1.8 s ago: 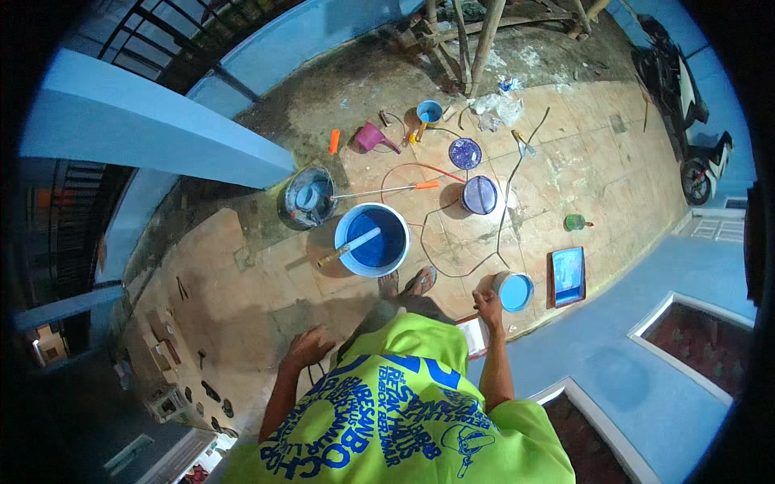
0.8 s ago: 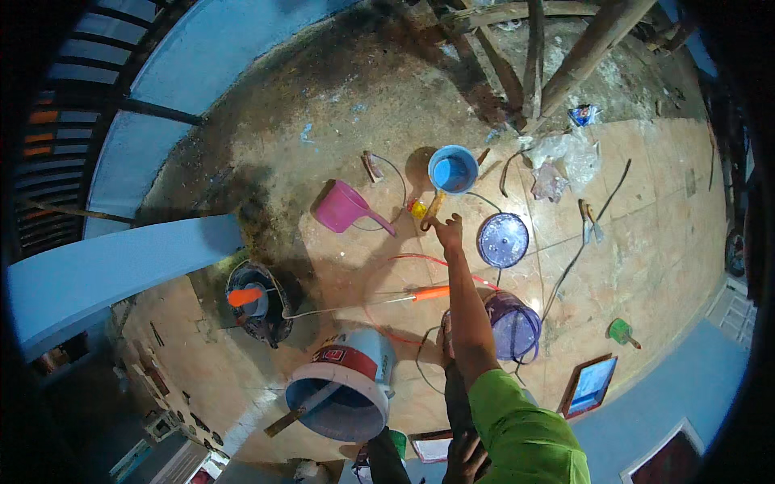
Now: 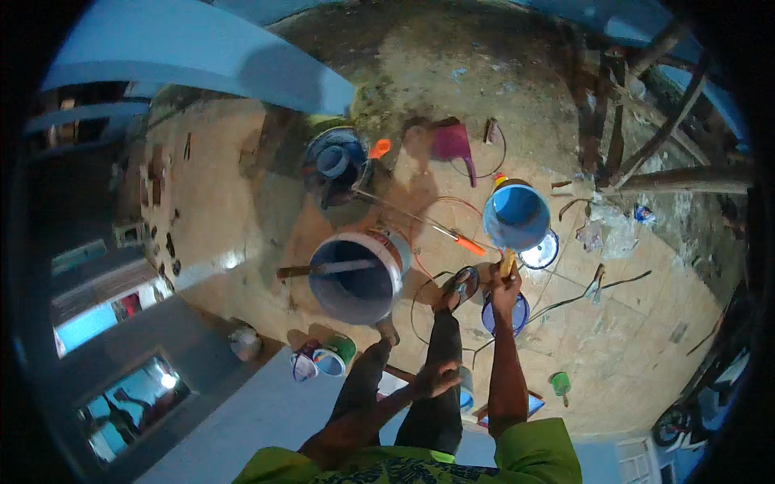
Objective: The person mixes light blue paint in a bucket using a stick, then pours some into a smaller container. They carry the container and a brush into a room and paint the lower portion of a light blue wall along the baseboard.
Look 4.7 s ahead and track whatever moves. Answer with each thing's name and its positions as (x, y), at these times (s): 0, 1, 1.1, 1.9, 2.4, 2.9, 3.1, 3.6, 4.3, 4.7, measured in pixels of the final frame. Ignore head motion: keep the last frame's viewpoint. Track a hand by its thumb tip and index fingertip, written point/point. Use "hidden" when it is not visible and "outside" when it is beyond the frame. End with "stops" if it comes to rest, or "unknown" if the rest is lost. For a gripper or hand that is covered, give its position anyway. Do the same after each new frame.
small blue dipper with yellow-brown handle: (516, 218) (254, 353) (260, 357) (309, 369) (340, 322) (317, 318) (311, 315) (302, 284) (301, 253) (299, 250)
paint-coated bamboo stirring stick: (327, 269) (327, 269) (327, 269) (385, 277) (360, 278) (349, 270) (359, 284) (369, 281) (395, 309) (348, 283)
left hand: (458, 382)/(458, 367) (281, 374)/(284, 374) (288, 376)/(291, 378) (335, 382)/(339, 386) (350, 356)/(355, 357) (331, 349)/(332, 350) (323, 345)/(325, 347) (308, 317)/(310, 320) (287, 276)/(287, 276) (286, 273)/(287, 272)
right hand: (494, 268)/(497, 261) (393, 373)/(398, 361) (391, 355)/(396, 343) (371, 273)/(373, 272) (341, 276)/(346, 278) (326, 264)/(331, 268) (342, 286)/(345, 285) (353, 275)/(355, 278) (398, 301)/(395, 306) (346, 273)/(347, 280)

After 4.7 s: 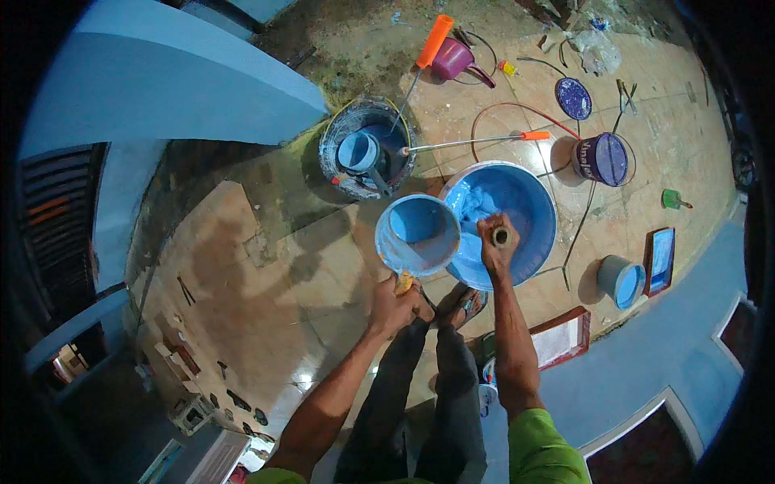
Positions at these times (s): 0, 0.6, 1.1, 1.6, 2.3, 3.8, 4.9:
small blue dipper with yellow-brown handle: (417, 236) (425, 254) (411, 251) (383, 210) (438, 157) (464, 146) (462, 140)
paint-coated bamboo stirring stick: (490, 235) (493, 234) (521, 209) (508, 240) (537, 238) (501, 230) (497, 243)
left hand: (417, 285)/(416, 283) (425, 301)/(424, 298) (408, 300)/(407, 297) (371, 270)/(370, 267) (427, 208)/(422, 205) (452, 194)/(448, 186) (450, 188)/(444, 180)
right hand: (486, 218)/(492, 226) (485, 214)/(489, 219) (534, 185)/(529, 195) (531, 223)/(526, 231) (554, 220)/(552, 228) (521, 203)/(523, 213) (522, 208)/(523, 220)

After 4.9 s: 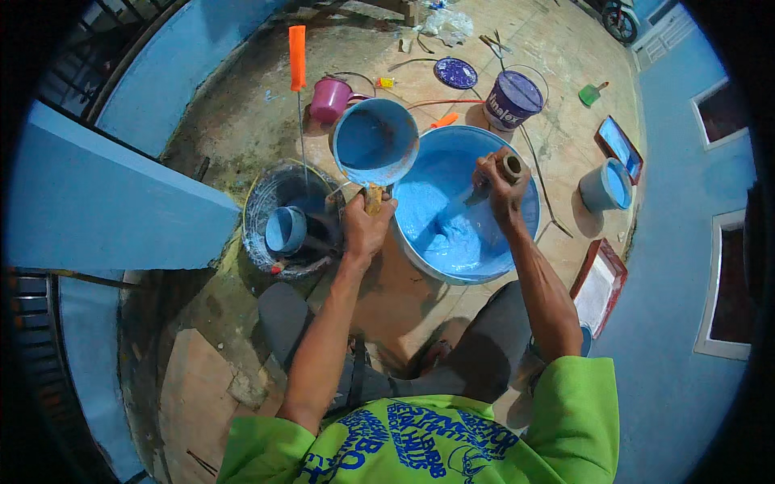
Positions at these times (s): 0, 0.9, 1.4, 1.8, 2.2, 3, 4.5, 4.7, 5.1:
paint-coated bamboo stirring stick: (480, 190) (495, 219) (454, 189) (468, 202) (458, 226) (467, 208) (469, 216) (489, 221) (463, 189)
right hand: (477, 157)/(487, 169) (495, 187)/(506, 196) (448, 160)/(457, 171) (468, 177)/(480, 180) (443, 201)/(459, 203) (463, 175)/(477, 178) (471, 196)/(484, 204) (492, 191)/(501, 201) (467, 141)/(479, 152)

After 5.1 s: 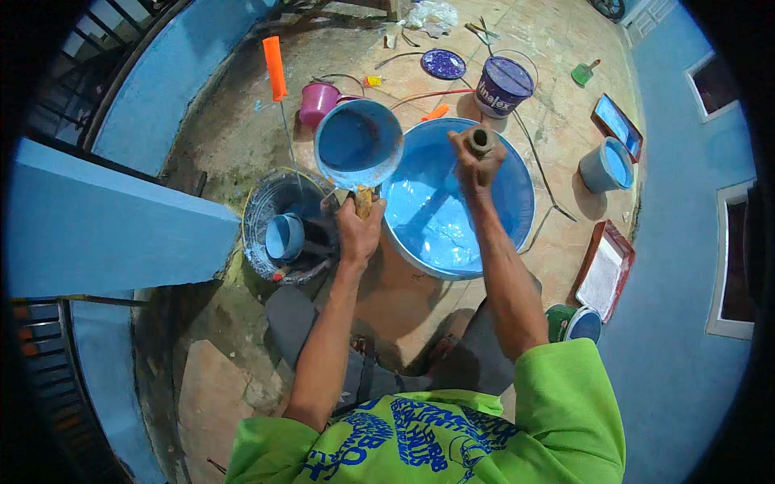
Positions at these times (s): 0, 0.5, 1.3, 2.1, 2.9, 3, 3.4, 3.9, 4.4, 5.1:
small blue dipper with yellow-brown handle: (358, 145) (357, 146) (342, 264) (363, 267) (398, 279) stops
paint-coated bamboo stirring stick: (452, 181) (465, 207) (464, 199) (413, 196) (462, 163) (460, 158) (455, 173) (431, 156) (422, 148) (421, 146)
left hand: (381, 199)/(373, 202) (377, 201)/(367, 204) (364, 308)/(358, 311) (376, 301)/(370, 296) (491, 151)/(489, 142) (487, 147)/(485, 141) (494, 155)/(481, 170) (462, 138)/(452, 162) (450, 125)/(440, 151) (451, 127)/(443, 151)
right hand: (451, 132)/(465, 142) (461, 173)/(474, 179) (456, 153)/(472, 159) (412, 151)/(430, 157) (432, 164)/(441, 141) (432, 165)/(438, 143) (429, 194)/(428, 172) (410, 184)/(411, 161) (407, 170)/(409, 151) (406, 172)/(405, 150)

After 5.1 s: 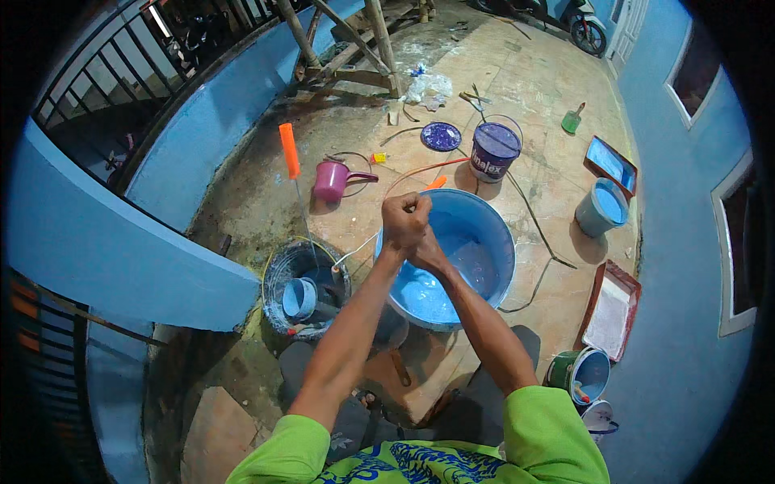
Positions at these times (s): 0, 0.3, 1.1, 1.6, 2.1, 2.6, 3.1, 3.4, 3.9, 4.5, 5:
paint-coated bamboo stirring stick: (408, 218) (424, 241) (410, 233) (421, 258) (409, 222) (413, 233) (427, 259) (408, 230) (409, 264) (408, 221) (411, 231)
left hand: (429, 199)/(424, 220) (438, 212)/(432, 235) (418, 204)/(414, 227) (430, 210)/(425, 232) (424, 202)/(417, 221) (419, 206)/(417, 227) (430, 211)/(428, 229) (413, 202)/(411, 223) (416, 211)/(412, 231) (412, 197)/(409, 220) (420, 212)/(417, 230)
right hand: (399, 241)/(398, 222) (422, 261)/(417, 242) (410, 243)/(411, 233) (407, 258)/(403, 235) (389, 244)/(389, 231) (405, 244)/(405, 230) (410, 263)/(407, 244) (410, 246)/(410, 233) (395, 262)/(394, 246) (405, 236)/(405, 226) (387, 257)/(389, 237)

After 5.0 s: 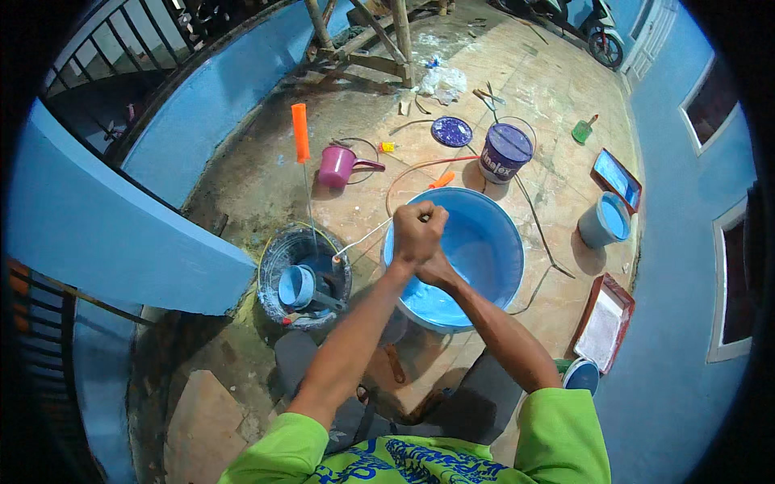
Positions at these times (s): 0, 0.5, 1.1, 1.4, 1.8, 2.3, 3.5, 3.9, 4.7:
paint-coated bamboo stirring stick: (424, 227) (426, 218) (437, 253) (405, 217) (432, 222) (435, 212) (438, 238) (429, 223) (412, 218)
left hand: (437, 209)/(432, 228) (442, 194)/(436, 217) (443, 205)/(438, 227) (419, 188)/(415, 212) (453, 208)/(441, 222) (457, 190)/(448, 211) (448, 200)/(442, 221) (448, 204)/(441, 224) (428, 197)/(420, 217)
right hand: (396, 252)/(400, 230) (415, 229)/(418, 219) (422, 253)/(419, 234) (407, 224)/(410, 219) (406, 245)/(410, 222) (424, 227)/(428, 209) (430, 246)/(428, 233) (407, 242)/(411, 223) (394, 234)/(396, 222)

